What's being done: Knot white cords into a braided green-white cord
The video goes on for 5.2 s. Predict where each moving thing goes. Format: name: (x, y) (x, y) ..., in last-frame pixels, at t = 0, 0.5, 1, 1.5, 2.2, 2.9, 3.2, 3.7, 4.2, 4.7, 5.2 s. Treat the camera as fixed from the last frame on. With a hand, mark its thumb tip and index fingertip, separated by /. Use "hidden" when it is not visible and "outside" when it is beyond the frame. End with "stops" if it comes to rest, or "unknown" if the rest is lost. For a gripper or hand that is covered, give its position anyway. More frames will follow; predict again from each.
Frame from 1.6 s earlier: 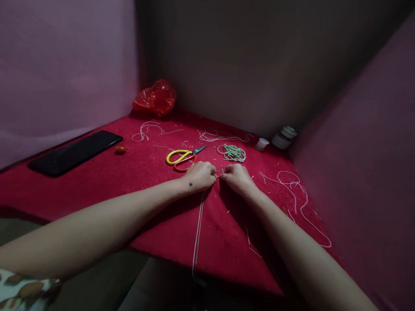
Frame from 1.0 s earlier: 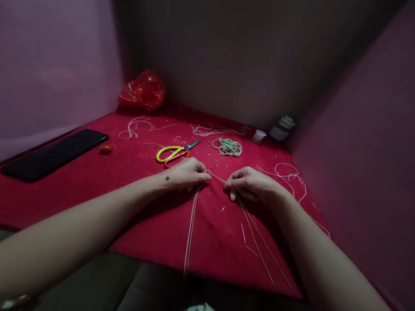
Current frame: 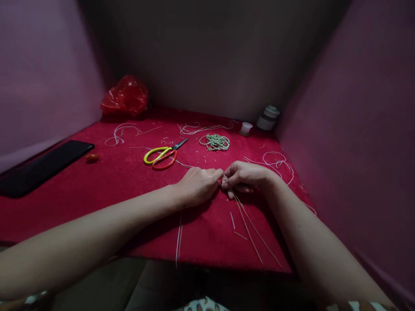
left hand: (219, 182)/(217, 179) (227, 195)/(232, 192) (232, 202)/(237, 196) (227, 209)/(224, 211) (227, 206)/(227, 209) (206, 175)/(201, 171) (196, 172)/(195, 175) (201, 175)/(201, 180) (200, 183)/(207, 184) (201, 190)/(202, 193) (160, 158)/(159, 163)
right hand: (225, 189)/(227, 190) (224, 185)/(226, 188) (226, 179)/(230, 182) (229, 178)/(231, 178) (238, 152)/(237, 151) (202, 170)/(208, 175) (205, 168)/(210, 174) (208, 170)/(209, 179) (206, 170)/(212, 173) (208, 171)/(212, 169) (210, 173)/(213, 170)

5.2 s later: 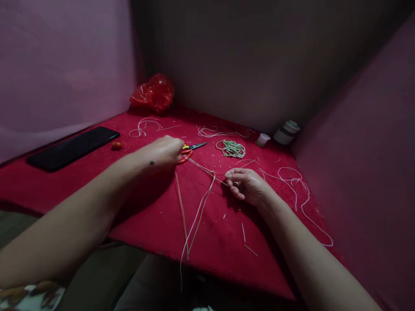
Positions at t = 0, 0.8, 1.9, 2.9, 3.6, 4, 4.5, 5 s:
left hand: (180, 156)/(178, 161) (214, 169)/(213, 170) (210, 191)/(205, 194) (207, 190)/(205, 194) (211, 175)/(206, 177) stops
right hand: (227, 179)/(229, 176) (229, 179)/(222, 173) (229, 175)/(232, 175) (306, 165)/(306, 163) (225, 173)/(226, 175) (232, 174)/(232, 176) (241, 175)/(241, 178) (229, 179)/(229, 177)

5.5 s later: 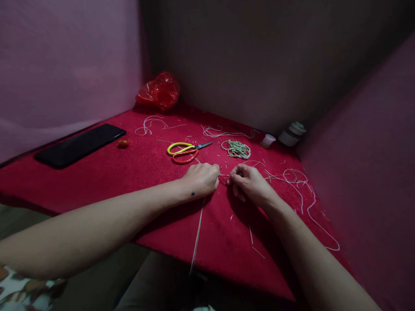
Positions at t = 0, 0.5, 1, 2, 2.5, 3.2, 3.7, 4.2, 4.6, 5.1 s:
left hand: (217, 175)/(214, 175) (216, 175)/(214, 175) (216, 175)/(214, 176) (216, 175)/(214, 175) (216, 196)/(212, 201) (240, 190)/(241, 192) (180, 140)/(176, 143) (205, 176)/(198, 178) (206, 175)/(203, 178) (218, 176)/(214, 179)
right hand: (232, 177)/(232, 177) (225, 173)/(225, 176) (228, 173)/(227, 176) (229, 175)/(228, 176) (234, 181)/(236, 187) (235, 174)/(230, 176) (237, 177)/(234, 180) (239, 174)/(240, 167) (230, 182)/(224, 179) (228, 178)/(220, 175)

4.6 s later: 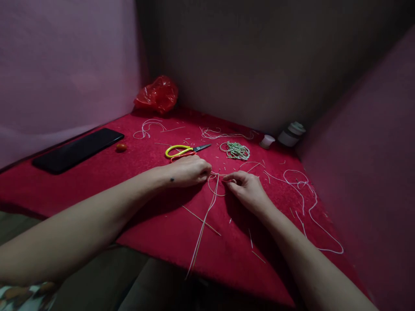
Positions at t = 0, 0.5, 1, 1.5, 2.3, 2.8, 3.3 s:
left hand: (205, 177)/(202, 181) (216, 179)/(213, 182) (217, 178)/(213, 182) (215, 173)/(213, 174) (213, 192)/(209, 196) stops
right hand: (228, 184)/(222, 182) (226, 180)/(219, 177) (222, 181)/(217, 179) (223, 180)/(222, 182) (266, 162)/(270, 161) (316, 161)/(327, 165) (289, 174)/(289, 175)

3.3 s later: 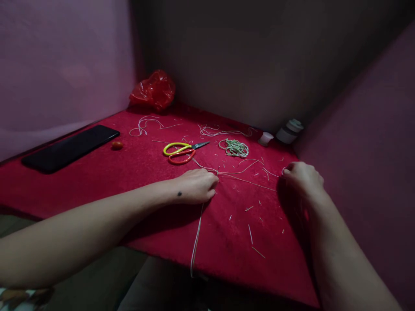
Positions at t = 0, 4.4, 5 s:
left hand: (212, 190)/(208, 194) (213, 174)/(212, 176) (213, 181)/(209, 187)
right hand: (287, 170)/(287, 172) (226, 176)/(223, 178) (228, 180)/(230, 186)

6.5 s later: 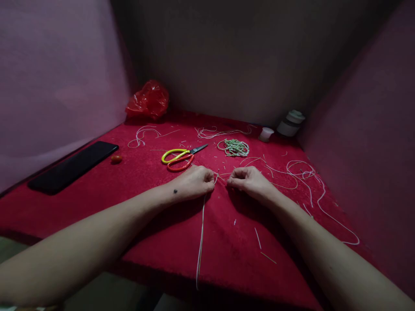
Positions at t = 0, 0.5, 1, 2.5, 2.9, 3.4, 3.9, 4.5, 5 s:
left hand: (214, 185)/(209, 191) (214, 187)/(208, 190) (214, 188)/(207, 190) (213, 187)/(210, 191) (214, 188)/(208, 192) (216, 175)/(208, 184) (219, 178)/(212, 186) (231, 194)/(234, 191) (212, 187)/(208, 193)

